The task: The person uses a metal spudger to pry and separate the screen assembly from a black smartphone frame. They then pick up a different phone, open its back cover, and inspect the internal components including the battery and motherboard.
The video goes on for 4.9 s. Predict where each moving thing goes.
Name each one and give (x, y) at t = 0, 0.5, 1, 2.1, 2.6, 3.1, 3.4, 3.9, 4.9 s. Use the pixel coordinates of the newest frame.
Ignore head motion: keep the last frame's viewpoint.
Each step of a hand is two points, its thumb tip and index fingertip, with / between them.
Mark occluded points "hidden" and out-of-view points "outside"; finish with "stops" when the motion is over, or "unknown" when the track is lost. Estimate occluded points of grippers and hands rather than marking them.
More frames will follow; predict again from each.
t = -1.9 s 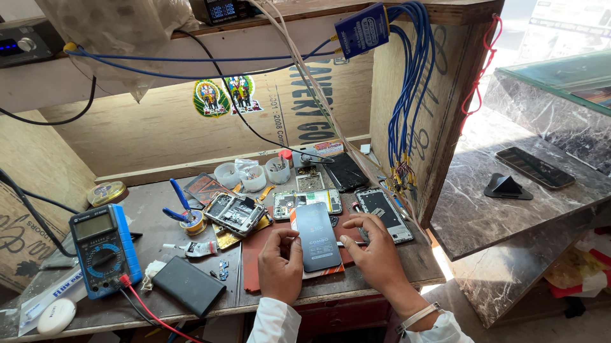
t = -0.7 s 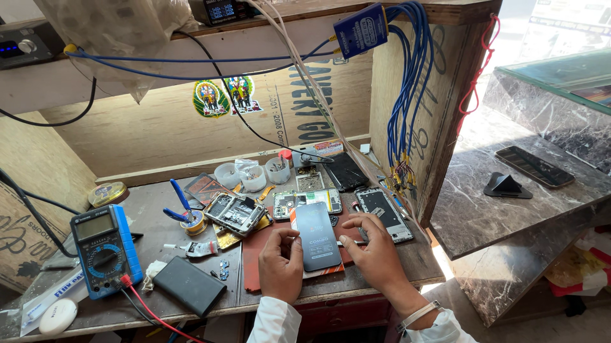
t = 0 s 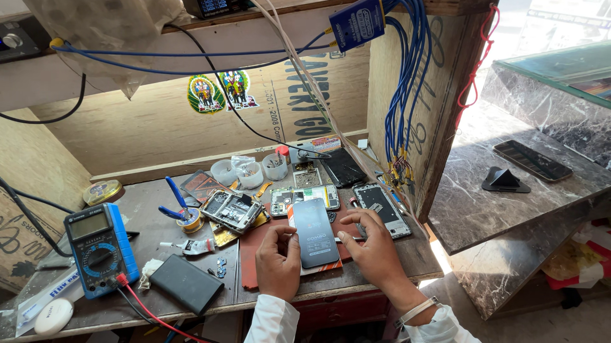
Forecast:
left hand: (295, 235)/(293, 233) (295, 236)/(293, 233) (294, 236)/(294, 233) (295, 233)/(294, 229) (288, 236)/(290, 237) (302, 241)/(291, 260) (313, 279)/(303, 288) (311, 309)/(306, 292) (311, 305)/(301, 292)
right hand: (341, 234)/(344, 223) (341, 234)/(344, 223) (342, 235)/(344, 224) (343, 234)/(345, 222) (343, 233)/(346, 222) (346, 230)/(349, 221) (345, 231)/(347, 221) (343, 235)/(346, 224) (328, 230)/(333, 230)

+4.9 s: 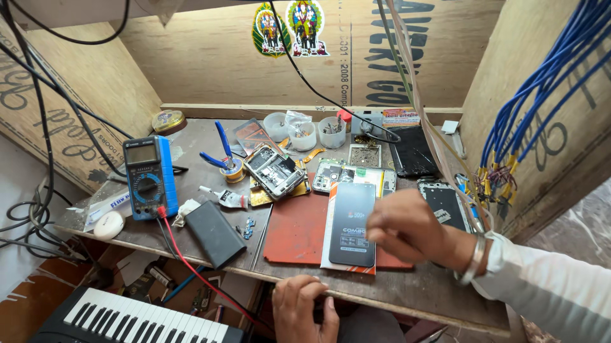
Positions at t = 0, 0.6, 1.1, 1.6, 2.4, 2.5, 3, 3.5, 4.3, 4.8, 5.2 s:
black smartphone with printed screen film: (353, 224) (355, 219) (351, 209) (342, 197) (343, 201) (343, 202) (347, 194) (348, 195) (354, 192) (359, 190) (352, 182)
left hand: (329, 298)/(321, 282) (376, 236)/(326, 184) (369, 231)/(324, 185) (368, 211)/(314, 173) (345, 207)/(316, 172) (339, 206)/(317, 172) (346, 210)/(315, 170) (345, 213)/(314, 171) (360, 237)/(317, 170) (380, 242)/(317, 172) (368, 233)/(320, 168)
right hand: (367, 233)/(374, 234) (388, 305)/(399, 294) (387, 280)/(398, 278) (388, 237)/(388, 252) (369, 226)/(365, 190) (369, 226)/(365, 190) (375, 217)/(372, 181) (372, 217)/(369, 180) (376, 225)/(373, 167) (378, 220)/(376, 164) (380, 226)/(373, 162)

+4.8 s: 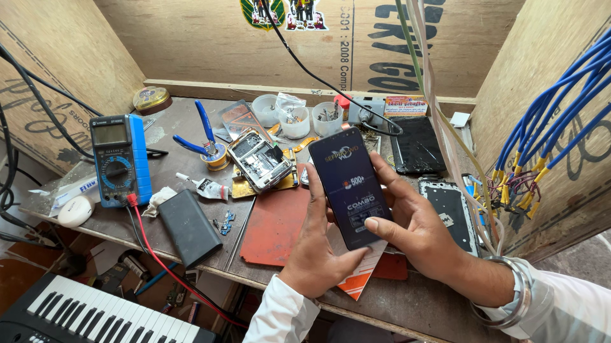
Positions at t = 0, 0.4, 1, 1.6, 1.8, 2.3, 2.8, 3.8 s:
left hand: (371, 248)/(303, 165) (358, 237)/(308, 160) (357, 238)/(308, 161) (361, 239)/(313, 162) (360, 238)/(312, 161) (359, 238)/(310, 161) (361, 240)/(309, 163) (361, 235)/(308, 164)
right hand: (370, 225)/(372, 159) (372, 231)/(369, 157) (369, 230)/(369, 157) (356, 236)/(374, 155) (359, 234)/(375, 156) (362, 232)/(375, 156) (356, 236)/(374, 156) (354, 234)/(345, 196)

